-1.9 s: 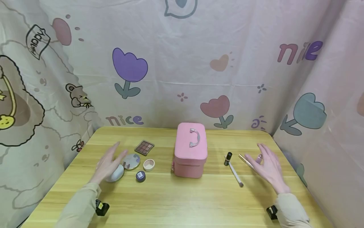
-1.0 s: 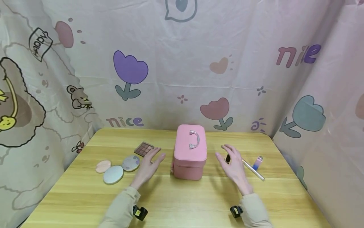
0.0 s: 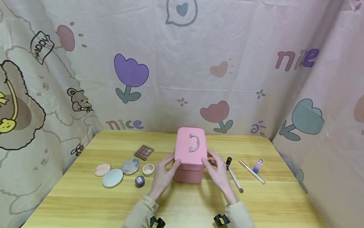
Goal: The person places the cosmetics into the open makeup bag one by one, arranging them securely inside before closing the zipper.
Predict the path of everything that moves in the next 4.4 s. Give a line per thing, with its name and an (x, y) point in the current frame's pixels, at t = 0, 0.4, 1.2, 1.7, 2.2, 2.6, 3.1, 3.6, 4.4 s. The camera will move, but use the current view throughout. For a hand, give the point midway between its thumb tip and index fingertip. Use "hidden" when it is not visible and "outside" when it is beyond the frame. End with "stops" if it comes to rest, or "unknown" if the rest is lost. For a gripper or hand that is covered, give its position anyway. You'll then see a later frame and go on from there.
pink makeup case: (190, 156) (191, 155) (193, 156) (197, 156) (197, 157) (197, 158) (198, 160) stops
left hand: (174, 158) (175, 157) (184, 150) (196, 147) (176, 151) (174, 157) (173, 162) (172, 163) (139, 151)
right hand: (201, 156) (202, 156) (206, 155) (212, 152) (219, 149) (221, 148) (224, 148) stops

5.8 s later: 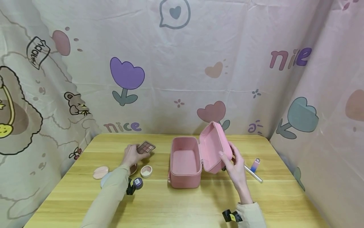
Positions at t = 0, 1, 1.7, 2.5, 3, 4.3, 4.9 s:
eyeshadow palette: (146, 148) (166, 136) (183, 139) (189, 147) (189, 150) (187, 158) (187, 158)
left hand: (139, 150) (161, 138) (178, 141) (183, 148) (183, 150) (175, 144) (141, 146)

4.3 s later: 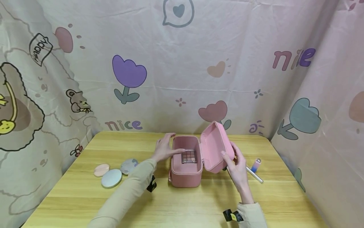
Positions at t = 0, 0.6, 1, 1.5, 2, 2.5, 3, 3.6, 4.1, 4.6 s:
round mirrored silver compact: (129, 166) (129, 166) (129, 166) (130, 166) (131, 165) (132, 161) (138, 151) (149, 144) (162, 140) (177, 141)
left hand: (176, 143) (142, 144) (127, 157) (128, 166) (129, 166) (130, 162) (136, 152) (148, 145) (162, 142) (175, 142)

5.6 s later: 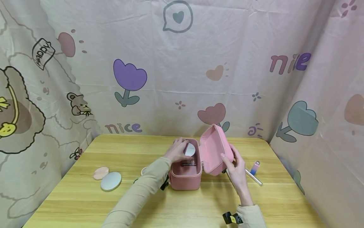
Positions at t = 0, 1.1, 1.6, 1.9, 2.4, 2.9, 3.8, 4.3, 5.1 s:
round mirrored silver compact: (188, 149) (189, 157) stops
round pale blue compact: (111, 181) (111, 181) (111, 181) (111, 181) (111, 181) (111, 181) (112, 182) (113, 179) (120, 169)
left hand: (187, 151) (186, 149) (172, 145) (154, 145) (127, 155) (111, 176) (110, 185) (111, 180) (119, 168)

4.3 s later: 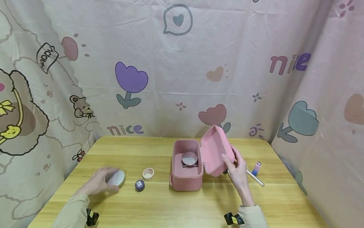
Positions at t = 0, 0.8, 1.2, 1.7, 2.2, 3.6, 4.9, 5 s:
round pale blue compact: (116, 179) (123, 168) (129, 161) (141, 155) (155, 148) (188, 149) (190, 157) (190, 157)
left hand: (113, 180) (121, 169) (128, 163) (140, 155) (155, 148) (188, 150) stops

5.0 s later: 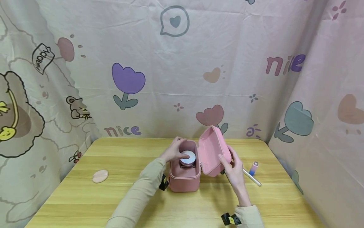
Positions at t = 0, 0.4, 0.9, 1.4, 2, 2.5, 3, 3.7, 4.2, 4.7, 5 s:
small cream blush pot: (145, 175) (145, 175) (145, 175) (145, 175) (146, 174) (146, 174) (147, 170) (154, 161) (163, 156) (175, 158) (182, 160)
left hand: (185, 149) (174, 146) (155, 152) (147, 169) (146, 176) (146, 176) (148, 172) (155, 162) (164, 158) (178, 161) (184, 163)

